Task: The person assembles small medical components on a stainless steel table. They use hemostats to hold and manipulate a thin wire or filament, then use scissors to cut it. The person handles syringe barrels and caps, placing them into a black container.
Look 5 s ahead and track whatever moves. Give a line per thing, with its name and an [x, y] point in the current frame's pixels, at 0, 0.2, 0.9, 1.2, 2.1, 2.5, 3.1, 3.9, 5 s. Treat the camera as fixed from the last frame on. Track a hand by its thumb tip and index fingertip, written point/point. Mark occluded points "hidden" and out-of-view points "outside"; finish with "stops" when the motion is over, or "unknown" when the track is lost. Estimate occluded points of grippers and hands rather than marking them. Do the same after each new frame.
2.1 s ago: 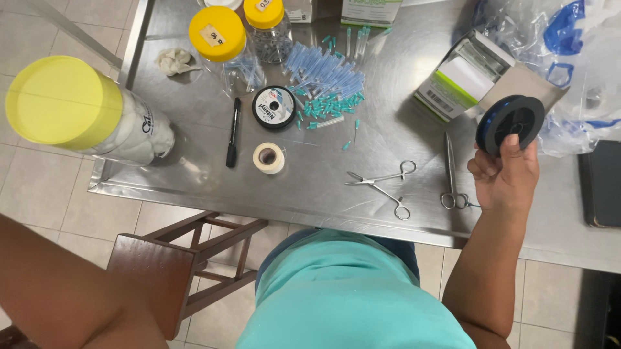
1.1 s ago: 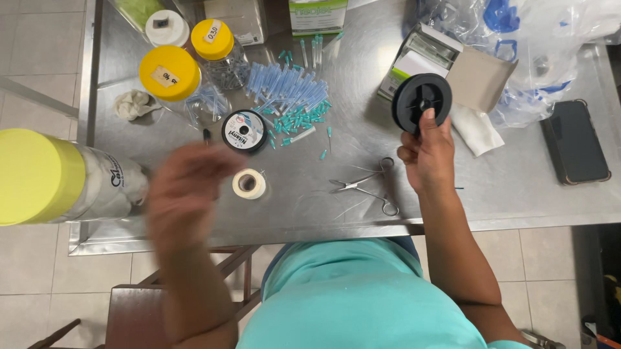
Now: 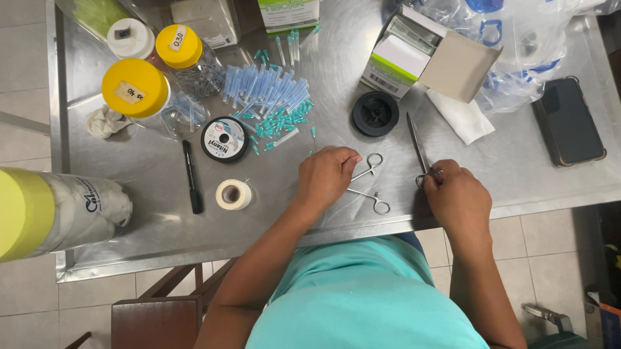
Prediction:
steel scissors: [420, 153] [419, 154] [380, 183] [419, 174] [411, 171] [402, 180] stops
needle with teal hub: [313, 134] [313, 134] [313, 134] [313, 134] [313, 134] [313, 134] hidden hidden [293, 182]
thin clear nylon thread: [361, 159] [361, 159] [362, 163] [344, 162] [340, 167] [376, 195] [360, 177] [337, 154] [341, 192]
left hand: [357, 157]/[359, 158] [356, 157]/[358, 157] [357, 161]/[361, 161] [340, 162]/[342, 161] [333, 168]/[337, 166] [367, 191]/[370, 189] [317, 146]/[326, 142] [323, 160]/[323, 163] [296, 183]/[301, 171]
right hand: [428, 179]/[438, 171] [430, 181]/[441, 171] [385, 194]/[389, 203] [431, 196]/[436, 186] [429, 192]/[432, 183] [383, 195]/[381, 182] [447, 121]/[447, 128] [344, 154]/[345, 154] [346, 188]/[347, 189]

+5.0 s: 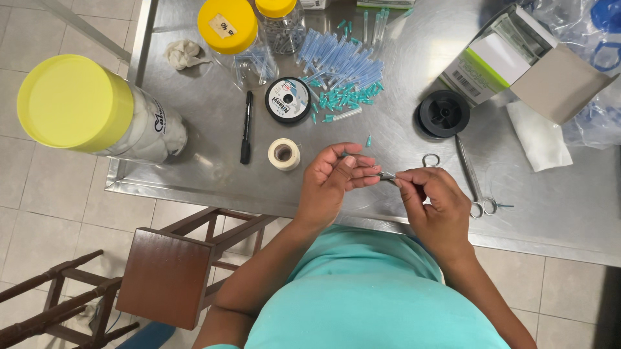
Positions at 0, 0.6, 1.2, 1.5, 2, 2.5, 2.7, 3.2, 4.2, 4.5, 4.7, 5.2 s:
needle with teal hub: [347, 156] [356, 162] [358, 167] [357, 167] [357, 165] [349, 157] [350, 157] [355, 158] [354, 156] [354, 158] [351, 158] [356, 169]
left hand: [351, 157]/[358, 148] [357, 163]/[367, 149] [359, 169]/[369, 155] [359, 168]/[369, 155] [358, 166]/[368, 153] [349, 158]/[358, 146] [350, 159]/[361, 147] [354, 161]/[364, 149] [355, 158]/[365, 146] [355, 160]/[365, 147] [351, 161]/[359, 145] [359, 172]/[365, 154]
right hand: [400, 176]/[401, 177] [395, 185]/[400, 188] [392, 194]/[396, 193] [392, 192]/[395, 191] [389, 188]/[391, 187] [388, 177]/[393, 178] [387, 178]/[392, 179] [388, 178]/[395, 180] [390, 176]/[393, 173] [387, 179]/[392, 169] [387, 186]/[404, 166] [390, 188]/[394, 187]

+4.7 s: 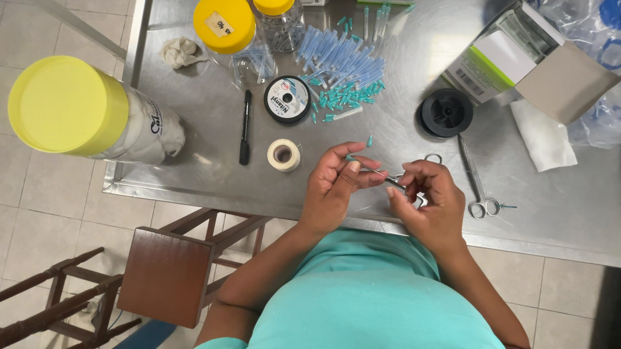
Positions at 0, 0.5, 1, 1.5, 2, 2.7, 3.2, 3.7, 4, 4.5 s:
needle with teal hub: [352, 160] [357, 171] [361, 170] [363, 171] [368, 171] [363, 162] [374, 168] [372, 166] [379, 172] [375, 176]
thin clear nylon thread: [388, 179] [391, 188] [393, 188] [395, 186] hidden hidden [376, 204] stops
left hand: [353, 163]/[361, 146] [361, 173]/[367, 156] [364, 174]/[367, 151] [366, 174]/[361, 147] [372, 174]/[369, 164] [365, 166]/[363, 160] [376, 172]/[373, 169] [374, 170]/[372, 165] [377, 168]/[375, 159] [372, 170]/[371, 163]
right hand: [389, 188]/[407, 168] [392, 190]/[397, 189] [393, 189]/[398, 188] [396, 188]/[402, 191] [393, 178]/[398, 162] [615, 85]/[618, 56] [368, 154]/[367, 158] [459, 80]/[477, 67] [369, 164]/[366, 151] [367, 174]/[364, 160]

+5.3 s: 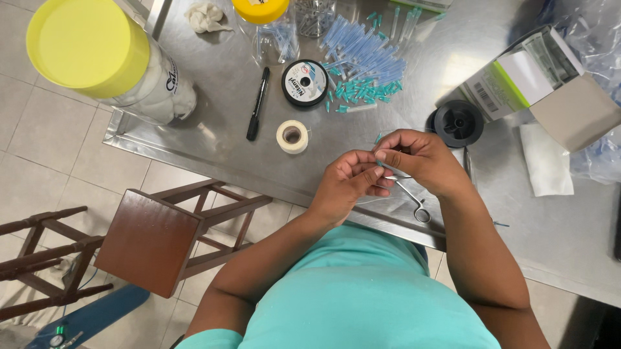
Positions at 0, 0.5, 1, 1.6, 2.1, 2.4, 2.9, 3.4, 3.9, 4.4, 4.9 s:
needle with teal hub: [380, 164] [381, 165] [380, 165] [377, 166] [377, 167] [378, 167] [377, 166] [344, 90] [361, 141] stops
thin clear nylon thread: [374, 201] [373, 199] [369, 200] [367, 201] [367, 201] [367, 201] [367, 200] [371, 198] [339, 121] [334, 120] [332, 124]
left hand: [381, 167]/[382, 158] [382, 169]/[382, 159] [378, 170]/[381, 158] [376, 170]/[378, 158] [375, 171]/[378, 160] [376, 172]/[378, 160] [375, 171]/[378, 160] [348, 93]/[342, 86] [362, 143]/[354, 138] [359, 145]/[351, 141] [360, 150]/[353, 145]
right hand: [375, 157]/[378, 151] [375, 157]/[374, 151] [374, 156]/[374, 151] [373, 154]/[371, 143] [374, 152]/[376, 149] [377, 149]/[380, 147] [380, 145]/[379, 140] [424, 194]/[425, 170] [429, 210]/[427, 183] [430, 212]/[433, 192] [380, 237]/[388, 211]

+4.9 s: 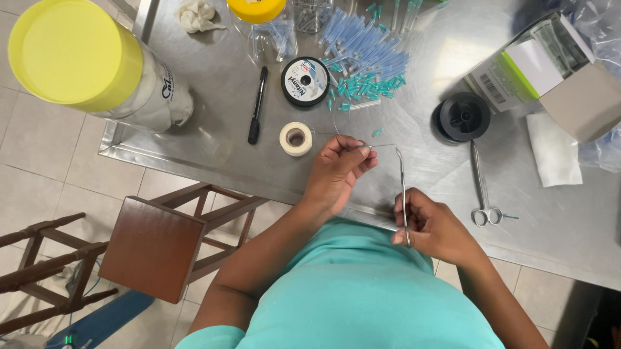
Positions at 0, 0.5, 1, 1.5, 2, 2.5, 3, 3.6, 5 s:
steel hemostat: [404, 189] [386, 189] [392, 187] [389, 193] [391, 192] [398, 187] [398, 186] [413, 176] [388, 144]
needle with teal hub: [368, 146] [369, 153] [376, 162] [381, 168] [384, 168] [391, 163] [390, 160] [372, 156] [378, 165]
thin clear nylon thread: [336, 126] [334, 131] [342, 140] [336, 134] [337, 134] hidden hidden [335, 139] hidden
left hand: [366, 151]/[358, 146] [366, 155]/[357, 152] [377, 168]/[376, 161] [379, 168]/[378, 168] [382, 168]/[381, 169] [387, 162]/[389, 162] [384, 158]/[387, 159] [366, 157]/[370, 159] [373, 165]/[377, 164]
right hand: [389, 238]/[395, 210] [377, 235]/[375, 218] [380, 223]/[381, 220] [377, 231]/[381, 227] [384, 229]/[383, 227] [388, 225]/[386, 220] [390, 227]/[386, 215] [434, 211]/[442, 176] [532, 144]/[533, 155]

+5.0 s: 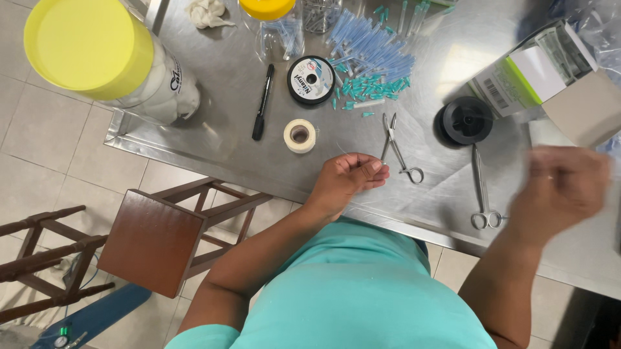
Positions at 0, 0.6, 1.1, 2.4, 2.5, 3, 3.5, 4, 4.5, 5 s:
needle with teal hub: [382, 165] [386, 168] [223, 89] [372, 133] stops
left hand: [377, 165]/[381, 164] [380, 165]/[382, 166] [230, 93]/[235, 88] [387, 170]/[390, 157] [385, 166]/[387, 156] [398, 183]/[400, 175] [397, 184]/[400, 176] [397, 181]/[399, 173] [399, 176]/[401, 168] [405, 174]/[406, 166]
right hand: [536, 148]/[537, 159] [445, 163]/[437, 164] [599, 176]/[591, 173] [407, 174]/[409, 174] [412, 172]/[411, 167] [411, 164]/[407, 161] [409, 166]/[406, 162] [413, 157]/[409, 161] [411, 157]/[410, 160] [423, 150]/[422, 154]

